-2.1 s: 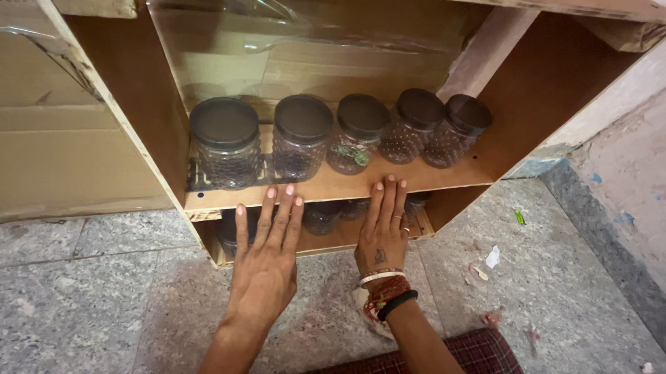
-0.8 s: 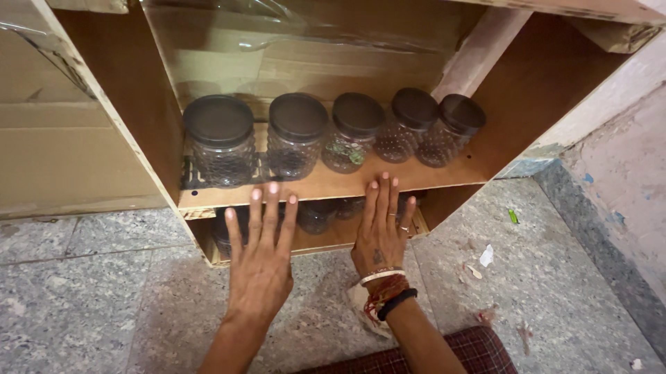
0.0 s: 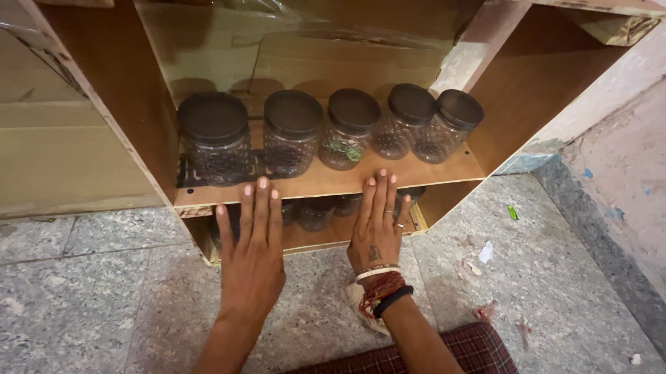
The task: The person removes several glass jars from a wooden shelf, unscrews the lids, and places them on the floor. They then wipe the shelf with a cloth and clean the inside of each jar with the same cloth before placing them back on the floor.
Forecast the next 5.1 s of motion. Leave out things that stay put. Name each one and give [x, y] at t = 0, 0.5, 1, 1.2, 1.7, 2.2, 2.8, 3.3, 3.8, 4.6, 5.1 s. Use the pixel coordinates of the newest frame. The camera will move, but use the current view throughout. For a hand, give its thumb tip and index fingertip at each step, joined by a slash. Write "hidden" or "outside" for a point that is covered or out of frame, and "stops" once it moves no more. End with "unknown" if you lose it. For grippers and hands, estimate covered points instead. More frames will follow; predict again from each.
dimpled clear jar: [220, 158] [220, 158] [220, 158] [220, 158] [220, 158] [220, 158] [220, 158] [264, 234] [337, 341] [336, 342] [331, 348]
round black lid: [212, 116] [212, 116] [212, 116] [212, 116] [212, 116] [212, 116] [212, 116] [270, 204] [330, 317] [328, 324] [326, 328]
left hand: [257, 254]/[272, 192] [265, 253]/[273, 189] [263, 252]/[272, 185] [264, 255]/[272, 186] [266, 254]/[272, 185] [265, 259]/[275, 187] [232, 163]/[198, 84] [281, 244]/[258, 172] [329, 353]/[337, 298] [333, 360]/[331, 303] [314, 370]/[332, 307]
right hand: [372, 220]/[377, 178] [372, 220]/[376, 178] [370, 222]/[375, 176] [369, 224]/[374, 175] [362, 235]/[377, 178] [358, 237]/[373, 180] [328, 336]/[335, 282] [333, 343]/[343, 293] [316, 344]/[335, 298] [316, 341]/[333, 302] [311, 361]/[326, 310]

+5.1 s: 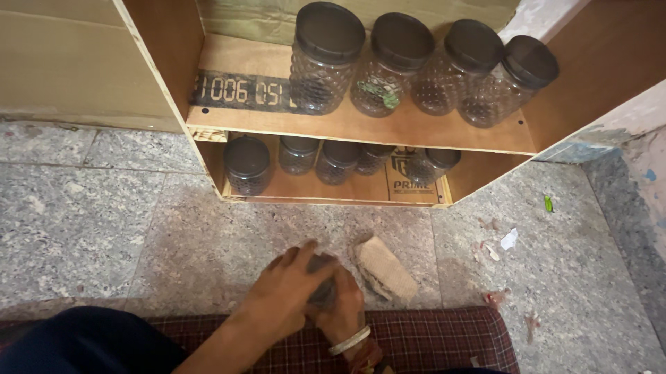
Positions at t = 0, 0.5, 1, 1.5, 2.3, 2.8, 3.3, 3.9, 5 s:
dimpled clear jar: [323, 294] [323, 283] [322, 273] [308, 261] [295, 267] stops
round black lid: [322, 274] [311, 263] [283, 243] [278, 236] [278, 227] stops
dimpled clear jar: [319, 81] [319, 81] [319, 81] [319, 81] [319, 81] [328, 161] [314, 292] [335, 277] [351, 240]
round black lid: [330, 32] [330, 32] [330, 32] [330, 32] [330, 32] [335, 108] [307, 264] [337, 250] [275, 251]
left hand: [303, 311]/[331, 256] [325, 273]/[310, 241] [275, 223]/[289, 237] [277, 237]/[284, 237] [320, 117]/[291, 46] [340, 156]/[300, 80] [321, 307]/[337, 243] [336, 290]/[336, 218] [266, 245]/[231, 235]
right hand: [302, 303]/[325, 259] [305, 287]/[337, 250] [295, 294]/[341, 245] [291, 283]/[324, 238] [320, 254]/[360, 208] [294, 182]/[363, 112] [273, 325]/[289, 251] [310, 271]/[345, 231] [332, 255]/[377, 217]

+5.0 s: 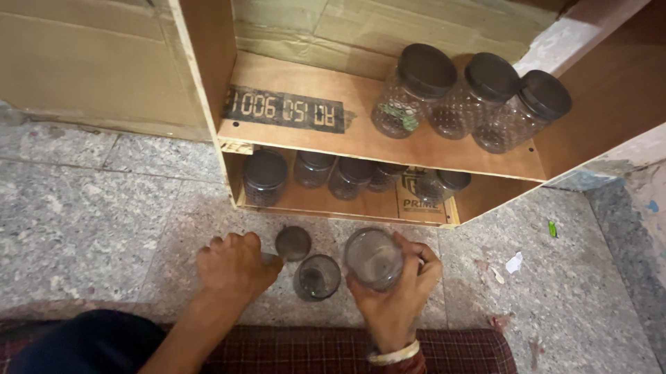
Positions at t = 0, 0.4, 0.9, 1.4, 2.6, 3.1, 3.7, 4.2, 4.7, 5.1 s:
dimpled clear jar: [374, 260] [370, 261] [351, 260] stops
round black lid: [291, 267] [275, 267] [271, 273] [267, 279] stops
dimpled clear jar: [403, 108] [403, 108] [403, 108] hidden [346, 295] [362, 290] [377, 303] [392, 304] [327, 264] [276, 230]
round black lid: [427, 71] [427, 71] [427, 71] [438, 75] [330, 267] [295, 257] [308, 252] [295, 239] [265, 227] [248, 246]
small green plastic spoon: [405, 118] [405, 118] [405, 118] hidden hidden [376, 292] [343, 299] [323, 304] stops
left hand: [286, 261]/[251, 249] [270, 259]/[253, 251] [275, 257]/[265, 243] [448, 103]/[438, 28] [352, 266]/[346, 255] [295, 227]/[323, 230] [307, 223]/[323, 229] [293, 208]/[309, 215] [261, 197]/[278, 205] [232, 227]/[248, 227]
right hand: [350, 273]/[396, 238] [348, 276]/[389, 247] [373, 275]/[400, 236] [400, 261]/[424, 228] [314, 300]/[358, 254] [348, 290]/[385, 259] [394, 311]/[378, 284] [394, 330]/[403, 280] [300, 291]/[359, 228] [256, 256]/[294, 203]

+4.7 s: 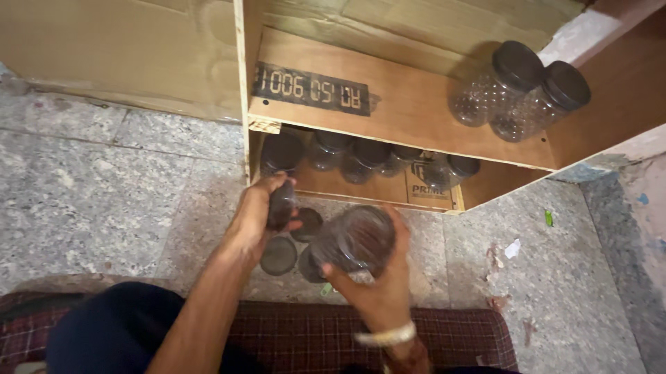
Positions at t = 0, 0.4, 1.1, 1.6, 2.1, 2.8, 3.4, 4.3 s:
dimpled clear jar: [353, 242] [293, 208] [272, 205] [267, 206] stops
round black lid: [281, 205] [255, 223] [244, 228] [234, 229] [232, 233] [234, 240] stops
dimpled clear jar: [483, 98] [483, 98] [483, 98] [483, 98] [483, 98] [483, 98] [486, 88] [440, 292]
round black lid: [518, 65] [518, 65] [518, 65] [518, 65] [518, 65] [518, 65] [524, 55] [460, 267]
left hand: [279, 173]/[294, 183] [239, 204]/[255, 204] [243, 227]/[227, 223] [222, 221]/[212, 219] [217, 229]/[211, 223] [206, 193]/[194, 181] [500, 99]/[505, 43] [459, 315]/[464, 268]
right hand: [326, 267]/[383, 208] [272, 233]/[311, 181] [260, 231]/[284, 180] [260, 233]/[277, 180] [265, 236]/[279, 182] [274, 233]/[288, 179] [487, 139]/[542, 105] [429, 303]/[498, 269]

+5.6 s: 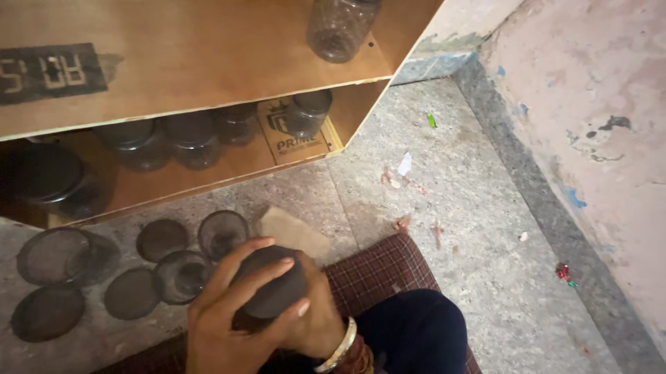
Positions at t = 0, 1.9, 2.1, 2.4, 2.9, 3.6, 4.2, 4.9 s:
dimpled clear jar: [260, 315] hidden hidden [366, 295] [328, 239] [316, 239] [322, 248] [322, 241]
round black lid: [271, 282] hidden hidden [366, 260] [209, 228] [297, 295] [297, 267] [294, 270]
right hand: [251, 315]/[265, 260] [397, 306]/[412, 256] [389, 296]/[411, 246] [345, 277]/[377, 237] [314, 258]/[341, 216] [306, 263]/[338, 223] [321, 266]/[342, 224] [332, 254]/[360, 207]

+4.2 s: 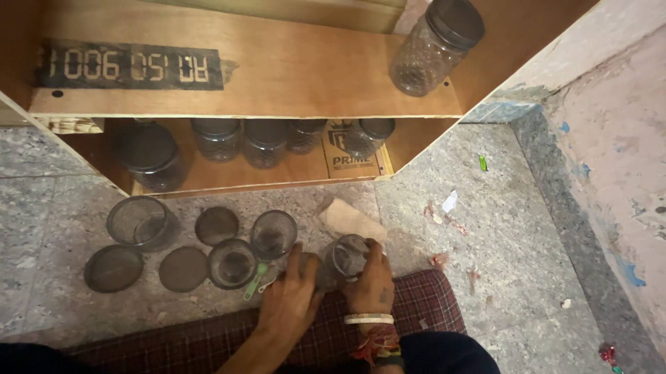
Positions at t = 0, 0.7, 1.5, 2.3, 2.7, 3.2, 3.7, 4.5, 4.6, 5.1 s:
round black lid: [317, 272] [308, 274] [297, 276] stops
dimpled clear jar: [424, 61] [424, 61] [423, 92] [302, 315] [310, 355] [316, 327] [321, 302] [317, 311] [314, 311] [183, 307]
round black lid: [456, 21] [456, 21] [441, 61] [307, 294] [309, 332] [312, 308] [305, 290] [296, 301] [291, 298] [160, 307]
left hand: [316, 296]/[313, 257] [356, 227]/[359, 200] [445, 97]/[427, 36] [334, 324]/[328, 266] [326, 361]/[342, 303] [330, 325]/[336, 272] [307, 324]/[333, 260] [297, 336]/[328, 262] [288, 337]/[322, 262] [149, 340]/[180, 260]
right hand: [340, 277]/[368, 240] [353, 267]/[388, 228] [382, 249]/[430, 222] [287, 323]/[318, 251] [300, 370]/[291, 288] [294, 311]/[306, 262] [285, 310]/[321, 247] [279, 309]/[314, 249] [278, 313]/[313, 250] [247, 364]/[249, 294]

